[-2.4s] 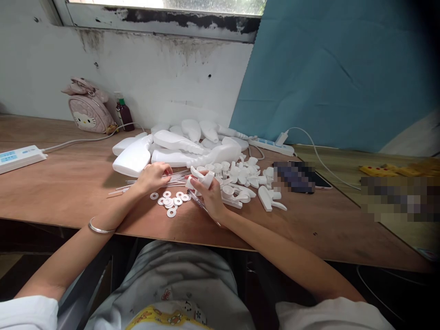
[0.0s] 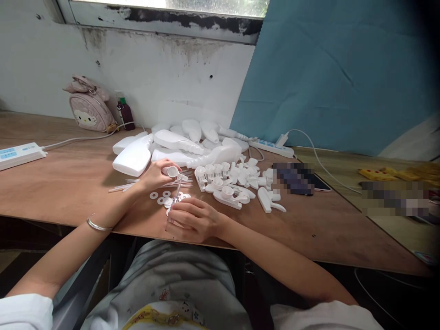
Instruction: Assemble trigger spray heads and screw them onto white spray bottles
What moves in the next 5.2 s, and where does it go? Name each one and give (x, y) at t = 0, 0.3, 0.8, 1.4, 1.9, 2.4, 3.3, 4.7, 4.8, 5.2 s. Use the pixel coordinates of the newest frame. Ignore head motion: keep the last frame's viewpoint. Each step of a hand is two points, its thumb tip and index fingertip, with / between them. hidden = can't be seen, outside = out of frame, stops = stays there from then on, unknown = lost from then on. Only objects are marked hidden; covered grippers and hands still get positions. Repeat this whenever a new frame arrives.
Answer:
white trigger spray head: (172, 172) (175, 175) (173, 174) (174, 176) (171, 177) (167, 180) (167, 183) (168, 171) stops
clear-handled screwdriver: (175, 197) (174, 194) (183, 197) (191, 199) (193, 197) (202, 186) (202, 184) (194, 201) stops
left hand: (178, 176)/(180, 171) (180, 180)/(183, 175) (181, 181)/(183, 175) (181, 184)/(183, 176) (180, 183)/(173, 180) (176, 183)/(171, 183) (175, 192)/(169, 190) (177, 172)/(175, 172) (175, 169)/(175, 170) (176, 175)/(181, 178)
right hand: (174, 229)/(164, 231) (178, 219)/(171, 224) (180, 204)/(180, 207) (187, 194)/(184, 195) (186, 195)/(185, 195) (189, 185)/(194, 184) (192, 184)/(196, 182) (194, 179)/(188, 182) (192, 181)/(183, 182) (189, 184)/(180, 183)

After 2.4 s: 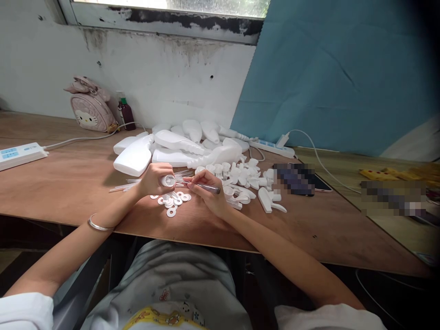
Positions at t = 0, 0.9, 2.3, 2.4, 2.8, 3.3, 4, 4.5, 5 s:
white trigger spray head: (168, 180) (168, 183) (169, 171) (169, 171) (168, 173) (173, 171) stops
clear-handled screwdriver: (203, 186) (203, 184) (195, 201) (195, 202) (193, 204) (193, 207) (194, 203) (191, 206) (193, 190)
white ring washer: (168, 181) (168, 185) hidden hidden hidden hidden (178, 173) stops
left hand: (177, 183)/(172, 183) (176, 192)/(169, 190) (177, 172)/(176, 172) (175, 169)/(176, 170) (176, 175)/(181, 178) (182, 184)/(184, 186) (185, 178)/(179, 173) (182, 180)/(182, 174) (180, 179)/(181, 174)
right hand: (189, 185)/(195, 184) (192, 184)/(197, 182) (195, 179)/(188, 183) (193, 181)/(184, 183) (190, 184)/(180, 183) (188, 191)/(184, 186) (192, 180)/(182, 182) (189, 184)/(180, 172) (206, 172)/(193, 187)

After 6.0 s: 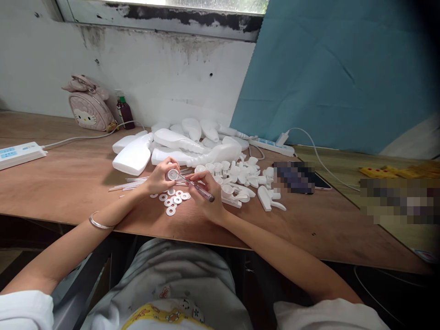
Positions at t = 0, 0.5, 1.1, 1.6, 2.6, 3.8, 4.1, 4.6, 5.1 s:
right hand: (191, 186)/(192, 181) (191, 185)/(193, 181) (191, 183)/(191, 182) (193, 177)/(195, 179) (189, 181)/(188, 186) (191, 177)/(192, 180) (192, 177)/(192, 179) (188, 184)/(190, 183) (186, 189)/(187, 186)

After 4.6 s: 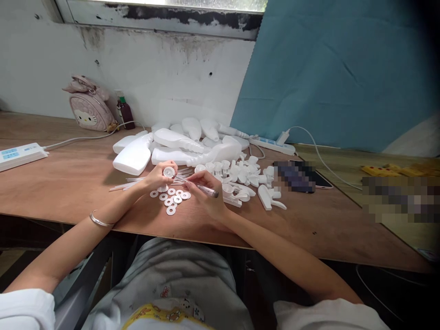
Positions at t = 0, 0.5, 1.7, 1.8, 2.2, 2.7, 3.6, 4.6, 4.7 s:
white trigger spray head: (168, 172) (171, 176) (170, 181) (170, 182) (170, 184) (170, 183) (172, 181) (169, 175) (169, 174)
clear-handled screwdriver: (201, 188) (195, 190) (193, 196) (193, 195) (197, 187) (200, 183) (198, 187) (204, 182) (195, 187)
white ring washer: (168, 172) (171, 177) (170, 182) (170, 183) (170, 185) (170, 184) (172, 182) (169, 175) (169, 174)
left hand: (172, 181)/(173, 177) (176, 184)/(175, 181) (174, 190)/(170, 186) (173, 190)/(169, 187) (172, 193)/(175, 194) (170, 191)/(170, 190) (172, 188)/(171, 186) (169, 181)/(172, 180) (168, 180)/(173, 178)
right hand: (188, 183)/(190, 182) (186, 188)/(186, 185) (185, 194)/(184, 196) (184, 193)/(183, 195) (184, 188)/(187, 188) (188, 183)/(191, 183) (186, 186)/(189, 187) (196, 174)/(196, 182) (201, 173)/(197, 183)

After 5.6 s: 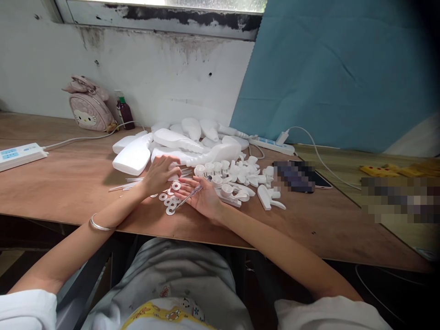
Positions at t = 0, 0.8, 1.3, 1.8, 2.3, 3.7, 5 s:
white trigger spray head: (170, 168) (170, 169) (160, 164) (162, 161) (179, 180) (186, 172) (182, 179)
clear-handled screwdriver: (190, 195) (194, 200) (197, 193) (189, 182) hidden hidden hidden
white ring washer: hidden hidden hidden hidden hidden (170, 193) (178, 175)
left hand: (174, 175)/(177, 175) (176, 165)/(171, 161) (167, 150)/(166, 161) (162, 152)/(163, 154) (183, 172)/(175, 172) (171, 199)/(175, 194) (176, 171)/(172, 169)
right hand: (192, 177)/(183, 179) (191, 180)/(182, 182) (190, 189)/(187, 175) (194, 191)/(185, 191) (190, 189)/(190, 184) (190, 181)/(192, 177) (186, 187)/(186, 184)

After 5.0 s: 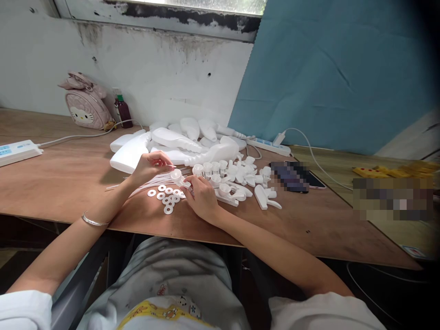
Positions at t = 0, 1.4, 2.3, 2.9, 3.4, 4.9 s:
left hand: (174, 170)/(171, 168) (180, 183)/(172, 174) (182, 192)/(179, 184) (183, 192)/(177, 185) (184, 188)/(181, 178) (163, 180)/(159, 176)
right hand: (184, 187)/(184, 183) (183, 188)/(180, 175) (183, 187)/(178, 180) (183, 188)/(179, 184) (184, 185)/(186, 178) (177, 191)/(182, 184)

